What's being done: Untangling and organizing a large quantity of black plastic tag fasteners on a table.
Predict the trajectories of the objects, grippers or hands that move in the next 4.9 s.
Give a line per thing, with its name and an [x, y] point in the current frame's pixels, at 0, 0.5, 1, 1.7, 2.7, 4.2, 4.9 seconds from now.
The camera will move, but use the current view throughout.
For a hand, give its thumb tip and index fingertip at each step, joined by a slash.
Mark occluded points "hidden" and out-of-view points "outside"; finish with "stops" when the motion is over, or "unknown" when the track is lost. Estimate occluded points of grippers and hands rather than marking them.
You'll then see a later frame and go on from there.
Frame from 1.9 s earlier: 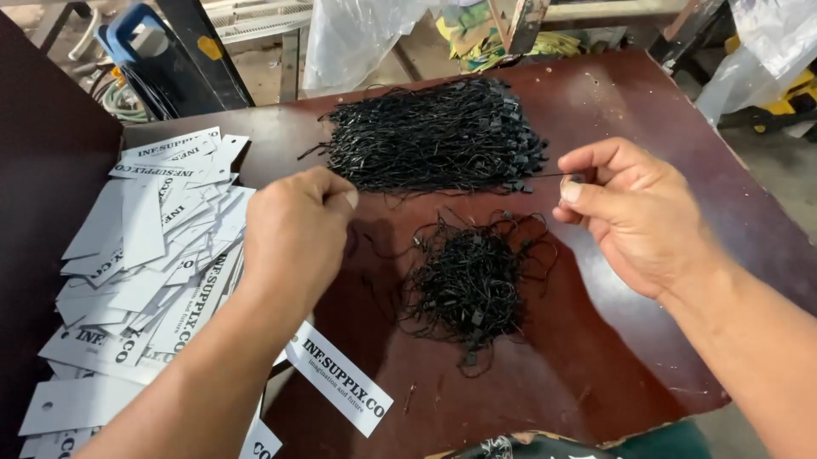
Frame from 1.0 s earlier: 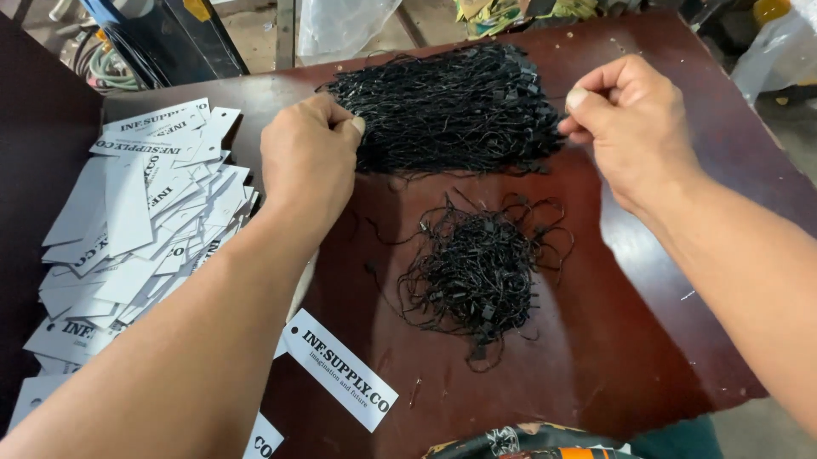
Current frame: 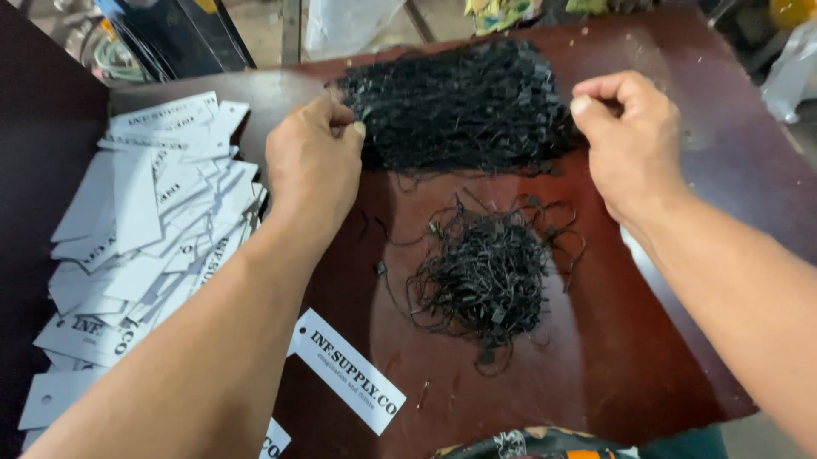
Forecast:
tangled clump of black tag fasteners: [486, 274] [495, 265] [492, 281] [502, 277] [512, 302] [519, 293] [518, 302]
black string tag fastener: hidden hidden hidden [569, 275] [520, 225] [539, 235] [531, 229]
left hand: [354, 129]/[350, 124] [474, 316]/[458, 288] [465, 322]/[457, 302] [463, 321]/[456, 288] [515, 243]/[516, 217] [522, 264]/[518, 230] [521, 261]/[514, 242]
right hand: [581, 104]/[575, 96] [535, 304]/[535, 290] [564, 287]/[567, 289] [582, 277]/[579, 263] [535, 231]/[522, 222] [545, 223]/[539, 215] [535, 224]/[535, 211]

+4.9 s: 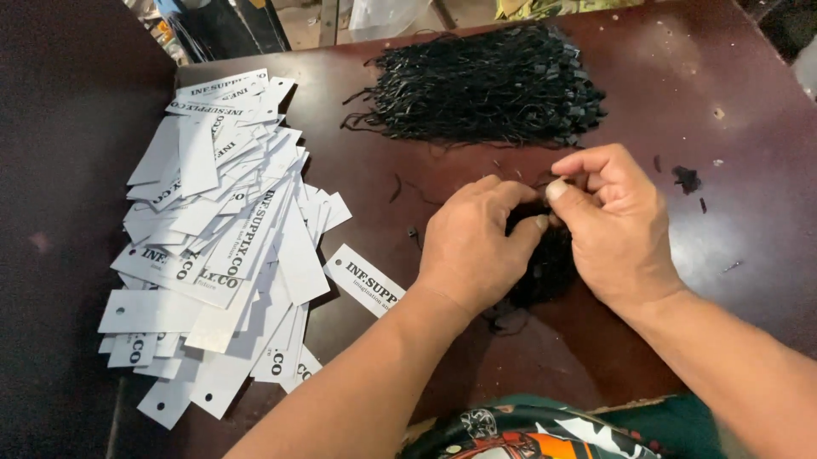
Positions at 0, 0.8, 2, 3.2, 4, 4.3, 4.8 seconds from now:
tangled clump of black tag fasteners: [536, 261] [539, 255] [544, 249] [517, 245] stops
black string tag fastener: [551, 191] [570, 185] [655, 123] [603, 119] [549, 123] [526, 98] [502, 74]
left hand: [541, 219]/[535, 205] [538, 200]/[532, 184] [546, 192]/[542, 213] [470, 140]/[476, 166] [428, 129]/[438, 145] [421, 93]/[416, 123] [404, 66]/[401, 78]
right hand: [555, 186]/[556, 173] [581, 151]/[586, 137] [778, 53]/[785, 44] [731, 101]/[738, 89] [658, 121]/[678, 104] [627, 92]/[630, 74] [603, 67]/[610, 57]

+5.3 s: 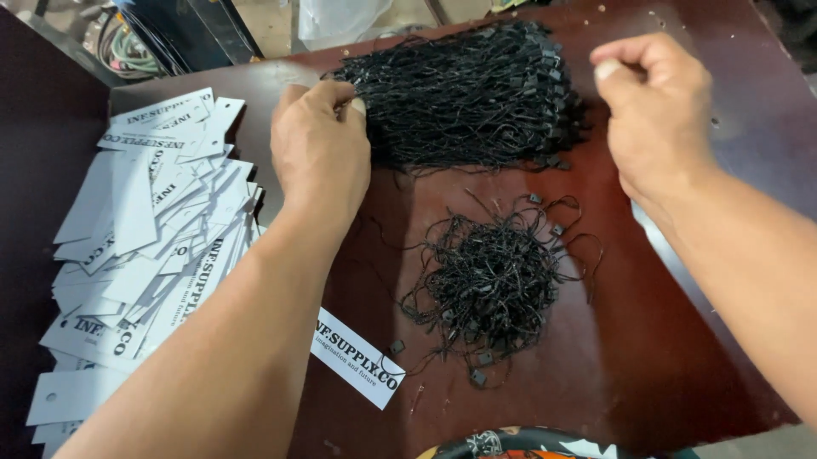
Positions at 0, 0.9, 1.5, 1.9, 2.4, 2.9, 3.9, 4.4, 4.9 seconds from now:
tangled clump of black tag fasteners: [492, 283] [512, 276] [514, 286] [518, 282] [519, 284] [515, 287] [515, 289] [518, 290] [514, 281]
black string tag fastener: hidden hidden hidden hidden hidden hidden [556, 310] [569, 297] [613, 247]
left hand: [349, 103]/[352, 94] [499, 292]/[492, 270] [498, 290]/[490, 266] [497, 289]/[490, 266] [496, 292]/[491, 269] [494, 290]/[490, 266] [496, 291]/[488, 267] [496, 291]/[488, 267] [482, 291]/[488, 262]
right hand: [605, 69]/[595, 56] [553, 288]/[552, 273] [567, 272]/[579, 287] [585, 286]/[574, 272] [578, 314]/[587, 313] [544, 304]/[564, 316] [565, 302]/[575, 311] [579, 312]/[587, 316] [662, 232]/[647, 214]

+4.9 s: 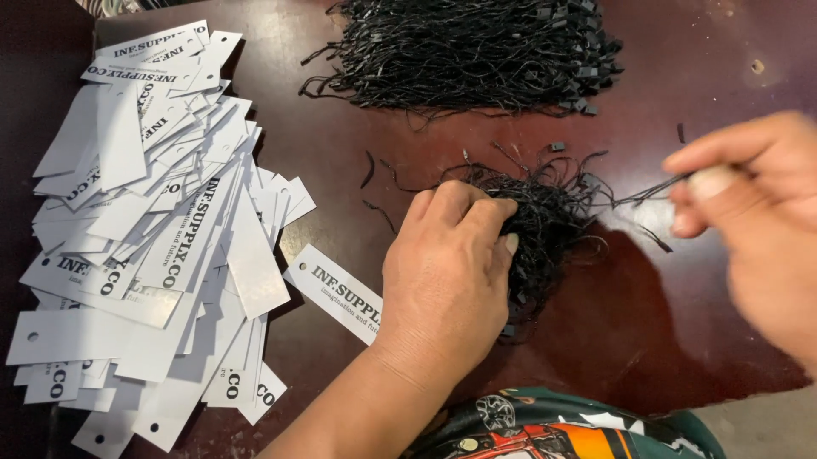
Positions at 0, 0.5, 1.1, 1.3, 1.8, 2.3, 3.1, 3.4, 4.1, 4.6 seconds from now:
tangled clump of black tag fasteners: [536, 229] [517, 193] [543, 227] [543, 217] [565, 225] [552, 218] [565, 225] stops
black string tag fastener: [645, 195] [618, 204] [645, 206] [639, 183] [647, 195] [624, 180] [609, 209] [605, 212] [625, 213] [630, 197]
left hand: [503, 236]/[511, 204] [621, 249]/[618, 167] [512, 205]/[508, 231] [514, 211]/[499, 153] [558, 210]/[553, 224] [609, 199]/[597, 240] [593, 199]/[580, 266] [561, 204]/[521, 269] [607, 229]/[604, 270] [555, 195]/[568, 222]
right hand: [702, 176]/[686, 158] [636, 206]/[653, 171] [716, 137]/[720, 132] [690, 160]/[690, 124] [704, 148]/[685, 127] [660, 161]/[652, 143] [602, 236]/[612, 196] [640, 187]/[624, 202] [645, 225]/[639, 179] [692, 183]/[665, 174]

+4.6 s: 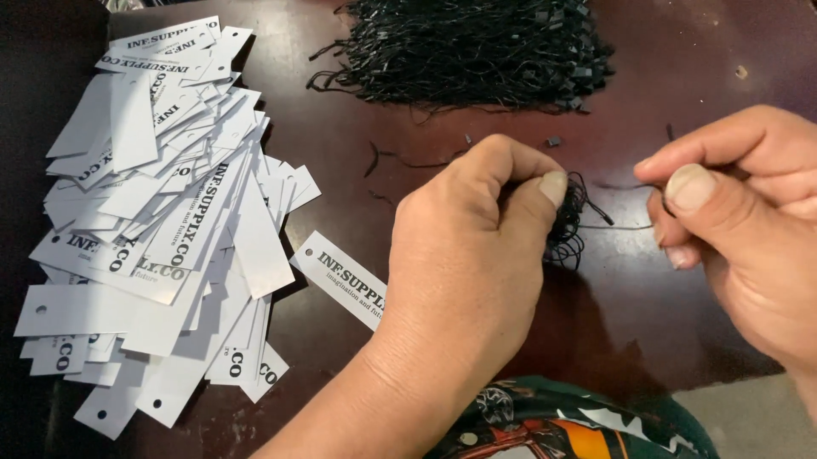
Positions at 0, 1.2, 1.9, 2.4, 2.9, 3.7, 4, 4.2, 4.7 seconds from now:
tangled clump of black tag fasteners: [559, 219] [550, 224] [506, 231] [483, 235] stops
black string tag fastener: [619, 187] [649, 146] [693, 107] [699, 131] [666, 75] [472, 46] [469, 50] [469, 48] [476, 54]
left hand: [549, 179]/[561, 205] [590, 189]/[568, 222] [525, 205]/[531, 229] [706, 222]/[669, 136] [451, 137]/[476, 162] [347, 53]/[353, 63] [345, 53]/[354, 65] [350, 53]/[355, 65] [357, 63]/[365, 66]
right hand: [677, 172]/[652, 165] [709, 101]/[714, 73] outside [741, 109]/[718, 93] outside [596, 30]/[593, 29] [588, 38]/[586, 36] [589, 36]/[588, 35] [597, 34]/[597, 31]

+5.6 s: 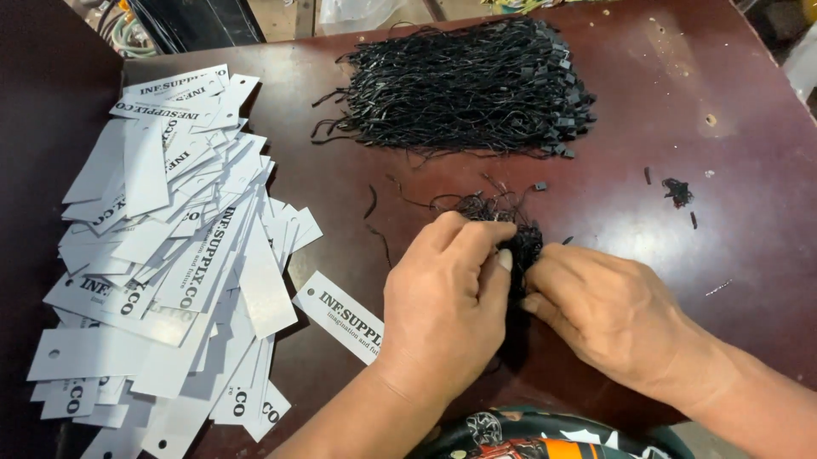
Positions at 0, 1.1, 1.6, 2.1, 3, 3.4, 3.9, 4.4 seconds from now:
tangled clump of black tag fasteners: [508, 268] [522, 294] [484, 298] stops
black string tag fastener: hidden [559, 281] [581, 262] [582, 238] [514, 208] [483, 193] [472, 107] [460, 102]
left hand: [498, 255]/[506, 233] [558, 306]/[517, 258] [604, 287]/[581, 236] [579, 249]/[575, 280] [423, 193]/[446, 178] [348, 202]/[358, 202] [345, 111]/[333, 129] [335, 113]/[351, 120]
right hand: [527, 293]/[541, 293] [572, 279]/[574, 279] [607, 246]/[619, 225] [591, 230]/[583, 227] [605, 220]/[599, 215] [606, 183]/[605, 187] [595, 76]/[596, 79] [573, 83]/[571, 85]

